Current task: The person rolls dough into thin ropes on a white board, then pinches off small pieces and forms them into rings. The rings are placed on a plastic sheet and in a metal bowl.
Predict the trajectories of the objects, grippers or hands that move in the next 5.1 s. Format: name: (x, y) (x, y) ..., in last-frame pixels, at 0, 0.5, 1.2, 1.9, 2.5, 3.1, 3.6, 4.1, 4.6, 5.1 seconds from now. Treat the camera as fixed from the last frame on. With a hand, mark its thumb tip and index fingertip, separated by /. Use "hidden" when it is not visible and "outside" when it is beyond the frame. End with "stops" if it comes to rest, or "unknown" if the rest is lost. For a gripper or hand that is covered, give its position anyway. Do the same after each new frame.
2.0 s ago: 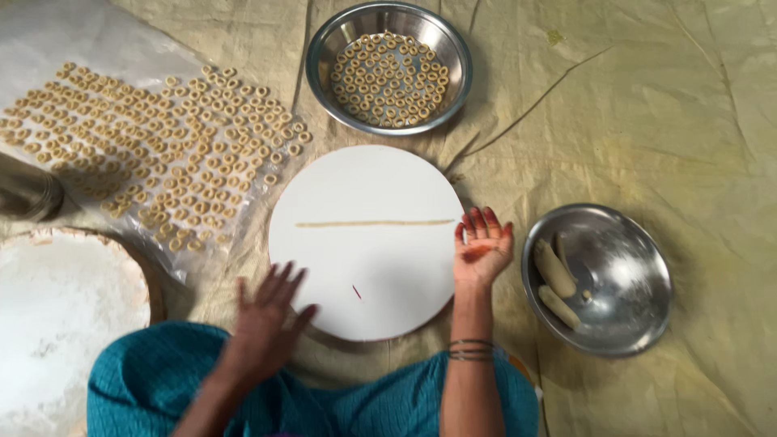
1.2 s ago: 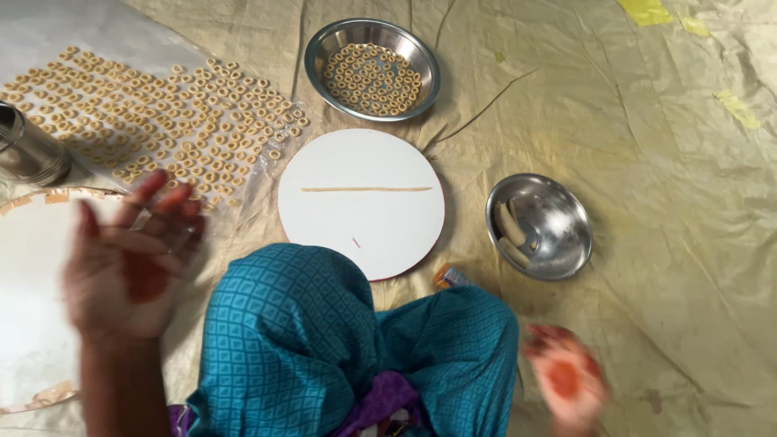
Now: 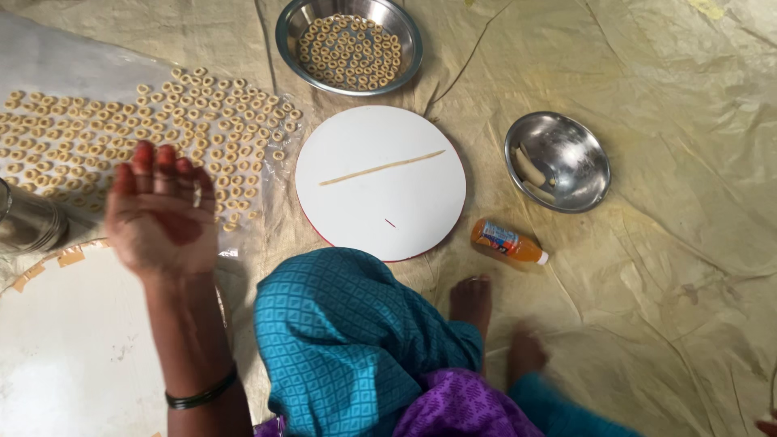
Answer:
left hand: (118, 169)/(143, 153) (225, 190)/(224, 168) (294, 186)/(300, 185) (284, 187)/(304, 187) (328, 189)/(300, 185) (356, 207)/(313, 182) (355, 214)/(310, 185) stops
right hand: (688, 346)/(707, 345) (655, 357)/(647, 339) (395, 165)/(392, 155) (307, 152)/(305, 127) (308, 176)/(303, 149) (331, 181)/(328, 159) (310, 154)/(308, 135) (316, 174)/(309, 152) (349, 168)/(344, 149) (350, 135)/(349, 121)

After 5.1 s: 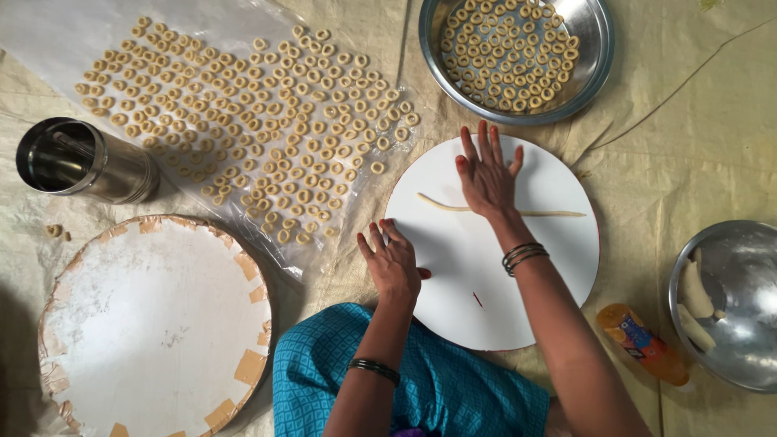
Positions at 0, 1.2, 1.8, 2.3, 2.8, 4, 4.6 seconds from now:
thin dough rope: (500, 212) (505, 229) (503, 219) (504, 203) (504, 212) (504, 205) (504, 205)
left hand: (428, 279)/(384, 220) (430, 283)/(395, 226) (431, 279)/(392, 221) (430, 280)/(390, 220) (430, 279)/(388, 220) (437, 284)/(421, 229) (487, 263)/(456, 217)
right hand: (457, 160)/(464, 132) (449, 219)/(453, 185) (433, 226)/(440, 191) (426, 203)/(433, 171) (428, 216)/(432, 183) unknown

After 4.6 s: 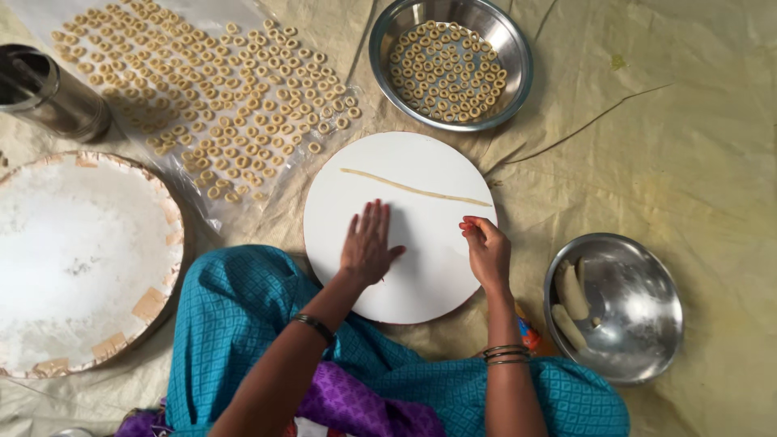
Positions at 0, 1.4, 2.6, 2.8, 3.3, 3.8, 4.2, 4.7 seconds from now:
thin dough rope: (416, 191) (415, 182) (408, 210) (407, 199) (405, 209) (413, 196) (409, 208) (410, 192)
left hand: (403, 245)/(383, 201) (436, 204)/(416, 164) (443, 260)/(427, 215) (453, 238)/(438, 194) (450, 263)/(436, 217) (474, 230)/(462, 188) (467, 263)/(457, 217) (479, 227)/(462, 185)
right hand: (468, 226)/(465, 220) (480, 217)/(478, 212) (499, 212)/(495, 208) (501, 211)/(497, 207) (507, 210)/(504, 204) (512, 253)/(504, 267) (534, 242)/(535, 246) (500, 227)/(498, 227)

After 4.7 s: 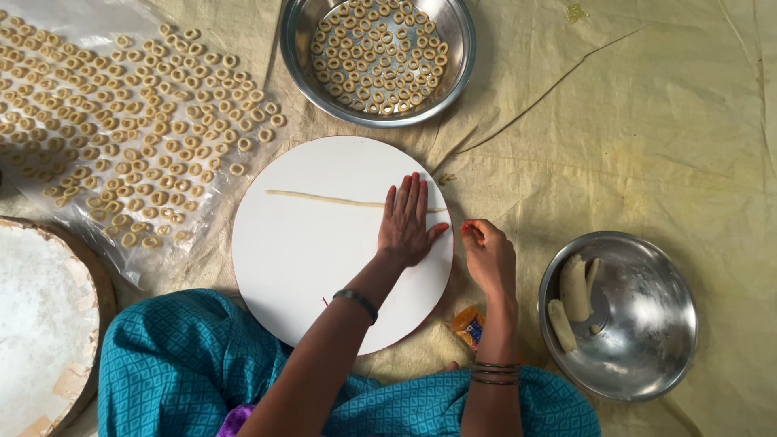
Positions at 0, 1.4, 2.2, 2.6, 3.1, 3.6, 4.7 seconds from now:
thin dough rope: (357, 203) (358, 231) (369, 224) (378, 199) (369, 226) (376, 205) (371, 224)
left hand: (447, 225)/(422, 181) (397, 267)/(371, 220) (377, 255)/(351, 209) (382, 199)/(353, 158) (370, 261)/(347, 214) (376, 214)/(351, 171) (354, 246)/(329, 202)
right hand: (464, 227)/(465, 224) (458, 229)/(459, 223) (443, 228)/(443, 222) (438, 231)/(438, 226) (434, 232)/(434, 227) (433, 234)/(432, 228) (427, 235)/(427, 230)

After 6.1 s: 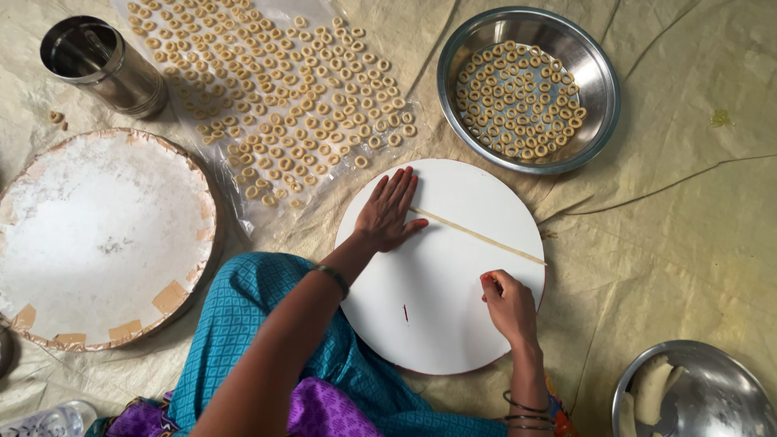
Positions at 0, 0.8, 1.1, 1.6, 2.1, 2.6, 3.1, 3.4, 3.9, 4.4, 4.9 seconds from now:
thin dough rope: (463, 229) (459, 234) (455, 251) (465, 233) (459, 252) (469, 223) (464, 246) (471, 225) (462, 246) (465, 219) (456, 238)
left hand: (428, 222)/(413, 176) (420, 220)/(404, 172) (406, 248)/(393, 198) (444, 233)/(430, 186) (432, 270)/(424, 219) (465, 225)/(448, 179) (466, 282)/(457, 230) (485, 239)/(471, 191) (473, 295)/(466, 242) (493, 244)/(477, 197) (492, 280)/(479, 229)
right hand: (484, 278)/(483, 281) (483, 281)/(482, 283) (484, 280)/(483, 282) (486, 280)/(484, 282) (489, 279)/(487, 280) (492, 279)/(490, 277) (494, 278)/(492, 277) (497, 278)/(495, 276) (501, 278)/(498, 275) (511, 276)/(508, 273) (514, 276)/(510, 274)

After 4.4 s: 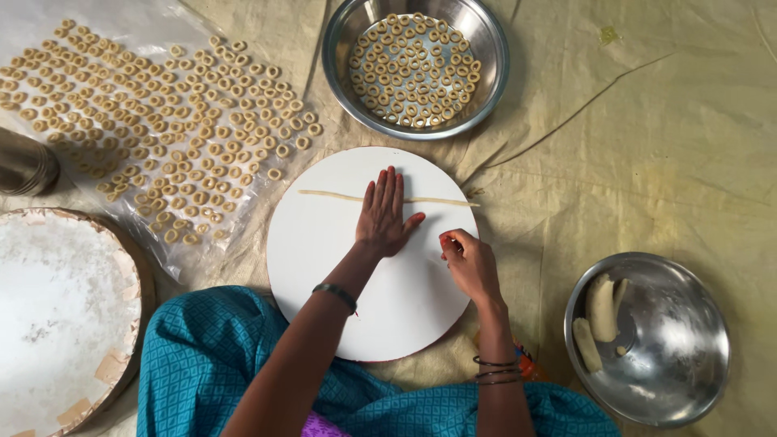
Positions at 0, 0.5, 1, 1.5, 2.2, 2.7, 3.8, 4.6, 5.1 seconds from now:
thin dough rope: (390, 200) (386, 220) (385, 221) (386, 224) (390, 218) (391, 221) stops
left hand: (423, 216)/(397, 175) (431, 250)/(406, 206) (426, 253)/(404, 206) (367, 294)/(334, 256) (338, 236)/(305, 200) (348, 248)/(323, 208) (341, 243)/(319, 202) (361, 248)/(342, 204) (360, 252)/(341, 210)
right hand: (442, 241)/(441, 239) (445, 240)/(443, 240) (449, 243)/(445, 241) (447, 259)/(443, 257) (416, 274)/(419, 280) (413, 270)/(415, 279) stops

